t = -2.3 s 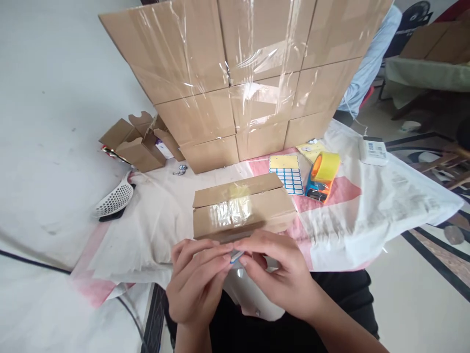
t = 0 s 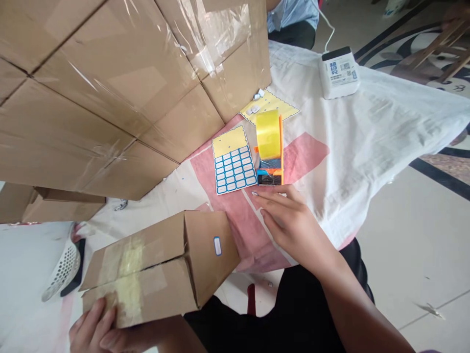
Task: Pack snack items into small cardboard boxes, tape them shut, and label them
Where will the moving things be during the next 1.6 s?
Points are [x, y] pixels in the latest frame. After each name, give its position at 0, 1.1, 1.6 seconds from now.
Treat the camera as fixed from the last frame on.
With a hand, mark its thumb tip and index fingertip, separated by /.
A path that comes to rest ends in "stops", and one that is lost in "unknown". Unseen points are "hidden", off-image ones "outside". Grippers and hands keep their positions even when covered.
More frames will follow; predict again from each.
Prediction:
blue-bordered label sticker: [255, 194] [220, 254] [219, 247]
right hand: [265, 213]/[248, 203] [219, 248]/[224, 248] [218, 240]/[222, 242]

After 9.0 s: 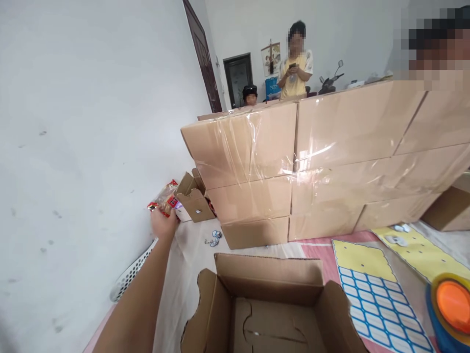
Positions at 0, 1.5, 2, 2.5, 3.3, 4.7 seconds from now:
small cardboard box with tabbed flaps: [270, 309] [247, 307] [239, 314] [251, 311] [269, 344] outside
purple packet: [182, 212] [250, 323] [268, 343] outside hidden hidden
left hand: [176, 208]/[163, 207] [220, 296]/[222, 276] unknown

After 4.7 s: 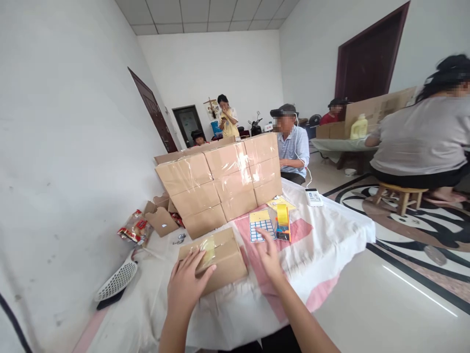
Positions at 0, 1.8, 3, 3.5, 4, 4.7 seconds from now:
tape dispenser with yellow roll: [283, 222] [261, 249] [291, 273] [274, 222] stops
strip of clear tape: hidden hidden [247, 294] [240, 282] [242, 296] [215, 236]
left hand: [210, 265]/[205, 251] [263, 275]/[265, 283] [239, 293]/[241, 299] [240, 286]/[243, 286] [243, 291]/[248, 294] [202, 244]/[207, 237]
right hand: [258, 240]/[257, 229] [273, 233]/[271, 249] [302, 228]/[298, 243] [272, 212]/[274, 212] [242, 288]/[243, 294] [226, 231]/[229, 237]

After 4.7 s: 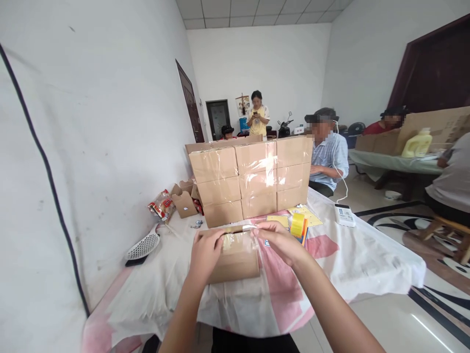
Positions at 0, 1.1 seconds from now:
strip of clear tape: [236, 231] [232, 241]
left hand: [221, 236]/[226, 230] [230, 256]/[228, 234]

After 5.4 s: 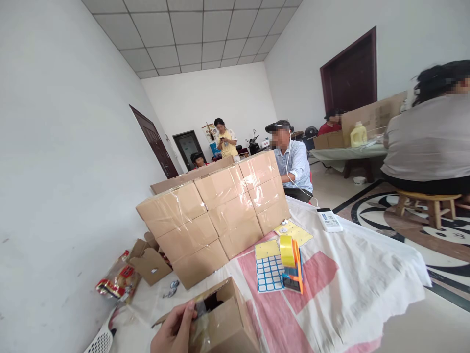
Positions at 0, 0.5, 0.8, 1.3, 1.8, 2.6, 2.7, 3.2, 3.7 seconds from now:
small cardboard box with tabbed flaps: [217, 322] [214, 320] [212, 322] [214, 324] [217, 315] [214, 338] stops
strip of clear tape: [201, 309] [200, 309] [200, 310] [197, 315] [203, 301] [214, 311] [212, 312] [215, 308] [216, 312]
left hand: [194, 302]/[194, 308] [191, 304]/[193, 309] [192, 306]/[193, 310] [187, 306]/[190, 311] [196, 296]/[195, 292] [215, 298]/[214, 300] [212, 297]/[213, 301] [213, 295]/[214, 295] [213, 295]/[212, 293]

